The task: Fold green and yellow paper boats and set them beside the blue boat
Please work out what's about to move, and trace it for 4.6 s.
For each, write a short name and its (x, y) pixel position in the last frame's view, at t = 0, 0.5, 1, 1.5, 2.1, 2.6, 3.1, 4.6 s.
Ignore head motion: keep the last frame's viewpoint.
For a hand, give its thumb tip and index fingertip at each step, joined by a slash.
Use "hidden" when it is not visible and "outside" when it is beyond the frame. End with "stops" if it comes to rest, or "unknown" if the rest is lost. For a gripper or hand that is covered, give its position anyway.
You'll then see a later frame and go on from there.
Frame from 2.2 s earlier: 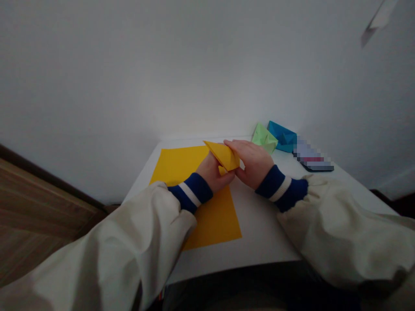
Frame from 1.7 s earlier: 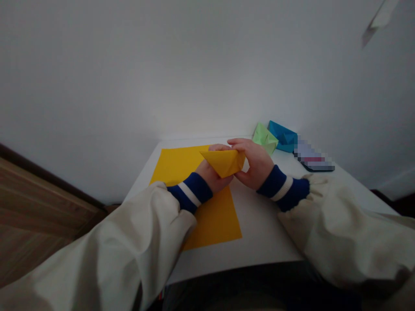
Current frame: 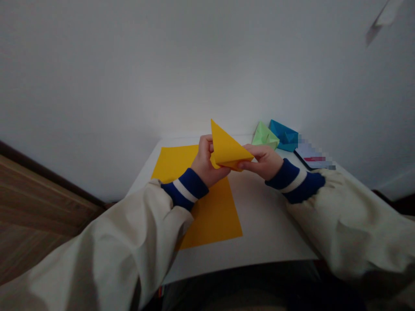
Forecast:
yellow paper boat: (228, 149) (227, 149) (231, 147) (237, 150) (240, 150) (238, 171) (235, 160) (236, 161)
left hand: (234, 163)/(222, 144) (235, 161)/(224, 143) (229, 161)/(226, 140) (231, 166)/(234, 136) (236, 165)/(229, 149) (231, 177)/(231, 175) (227, 166)/(227, 163) (221, 169)/(227, 166)
right hand: (235, 167)/(234, 165) (231, 169)/(234, 157) (240, 162)/(239, 147) (240, 160)/(240, 149) (239, 165)/(238, 159) (242, 177)/(240, 176) (242, 168)/(240, 165) (247, 168)/(238, 167)

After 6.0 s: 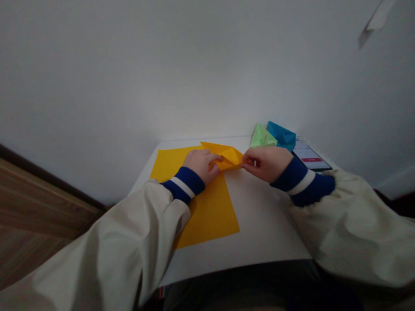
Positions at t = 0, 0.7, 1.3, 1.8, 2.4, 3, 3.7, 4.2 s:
yellow paper boat: (225, 156) (223, 156) (232, 161) (221, 158) (230, 158) (230, 159) (229, 160) (228, 155)
left hand: (214, 164)/(220, 162) (212, 166)/(216, 154) (229, 176)/(230, 174) (210, 168)/(212, 160) (217, 167)/(223, 165) (216, 169)/(225, 165) (208, 164)/(220, 158) (201, 146)/(199, 137)
right hand: (244, 164)/(246, 164) (236, 155)/(234, 151) (238, 153)/(240, 154) (234, 158)/(230, 155) (242, 167)/(234, 170) (243, 168)/(234, 171) (236, 173)/(237, 161) (253, 154)/(249, 155)

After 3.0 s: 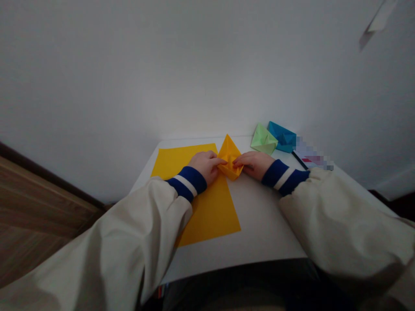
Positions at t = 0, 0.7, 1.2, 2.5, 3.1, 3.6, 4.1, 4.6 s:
yellow paper boat: (230, 158) (228, 159) (228, 155) (228, 156) (224, 145) (241, 138) (245, 139) (248, 140)
left hand: (217, 167)/(225, 164) (209, 163)/(220, 157) (202, 146)/(200, 137) (209, 161)/(221, 154) (220, 163)/(226, 155) (218, 171)/(222, 162) (218, 171)/(222, 165) (216, 168)/(214, 158)
right hand: (242, 167)/(234, 170) (235, 171)/(237, 159) (252, 154)/(248, 154) (244, 157)/(241, 156) (235, 162)/(234, 157) (250, 144)/(255, 148) (251, 142)/(258, 150) (235, 160)/(234, 155)

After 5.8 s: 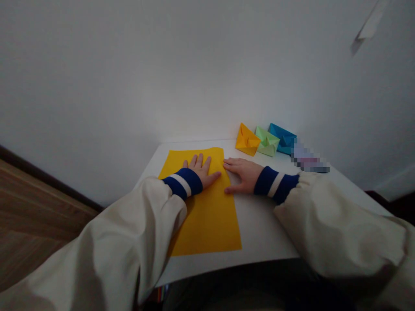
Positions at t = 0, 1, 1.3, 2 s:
yellow paper sheet: (202, 197) (205, 195) (214, 190) (219, 195)
left hand: (221, 172)/(208, 158) (222, 166)/(207, 150) (223, 171)/(214, 158) (215, 170)/(209, 157)
right hand: (224, 194)/(222, 166) (224, 176)/(225, 156) (236, 174)/(231, 163) (245, 184)/(234, 174)

